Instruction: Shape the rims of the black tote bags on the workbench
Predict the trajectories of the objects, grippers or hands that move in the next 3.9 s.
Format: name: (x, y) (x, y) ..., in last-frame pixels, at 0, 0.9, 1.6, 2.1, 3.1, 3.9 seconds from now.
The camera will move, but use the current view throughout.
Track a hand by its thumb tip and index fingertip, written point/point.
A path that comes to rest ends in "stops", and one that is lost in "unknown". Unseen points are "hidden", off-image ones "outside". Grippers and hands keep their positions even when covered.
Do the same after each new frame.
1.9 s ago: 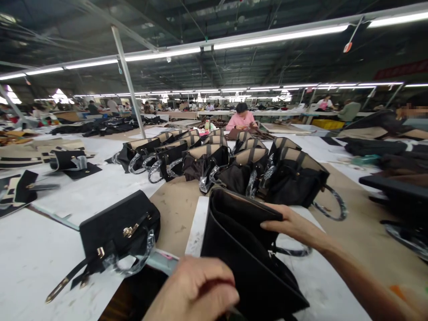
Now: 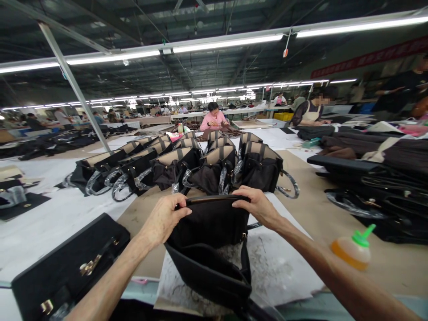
left hand: (189, 210)/(182, 214) (181, 215)/(182, 204) (189, 206)/(194, 203) (190, 204)/(193, 210) (189, 208)/(188, 212) (189, 204)/(185, 214)
right hand: (234, 203)/(231, 201) (233, 197)/(233, 200) (231, 197)/(227, 198) (231, 197)/(229, 199) (195, 203)/(205, 205) (241, 196)/(242, 203)

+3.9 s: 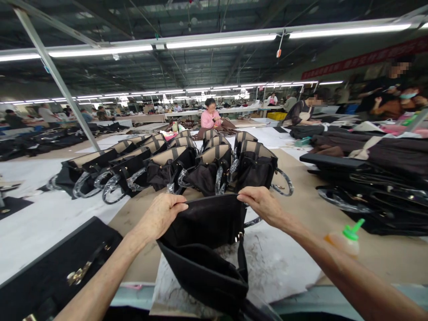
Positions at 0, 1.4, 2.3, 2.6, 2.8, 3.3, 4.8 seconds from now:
black tote bag with open bottom: (207, 248) (222, 229) (203, 239) stops
left hand: (185, 205)/(181, 216) (185, 242)/(162, 211) (159, 236)/(169, 222) (157, 232)/(168, 218) (156, 230)/(166, 219) (159, 224)/(167, 217) (181, 219)/(186, 210)
right hand: (238, 195)/(239, 202) (228, 189)/(233, 195) (230, 197)/(230, 200) (230, 199)/(229, 199) (229, 200)/(229, 200) (230, 200)/(230, 201) (212, 207)/(203, 203)

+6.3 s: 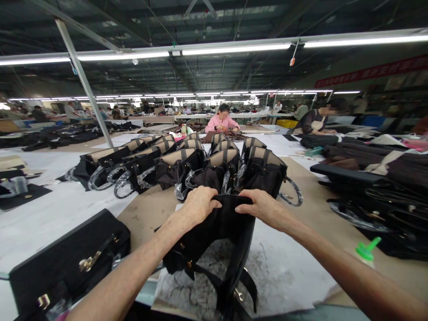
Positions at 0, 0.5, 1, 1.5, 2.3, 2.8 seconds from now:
left hand: (218, 205)/(214, 205) (218, 207)/(218, 210) (219, 207)/(220, 210) (225, 202)/(224, 204) (226, 199)/(220, 205) (225, 199)/(221, 206)
right hand: (239, 208)/(239, 205) (241, 204)/(242, 208) (233, 201)/(233, 208) (232, 201)/(233, 207) (236, 205)/(231, 203) (239, 199)/(245, 208)

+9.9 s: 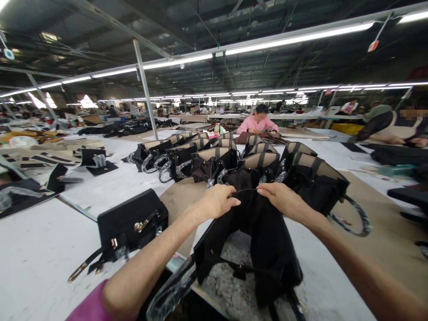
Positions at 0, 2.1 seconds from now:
black tote bag with open bottom: (249, 239) (238, 225)
left hand: (238, 201)/(235, 201) (200, 198)/(201, 199)

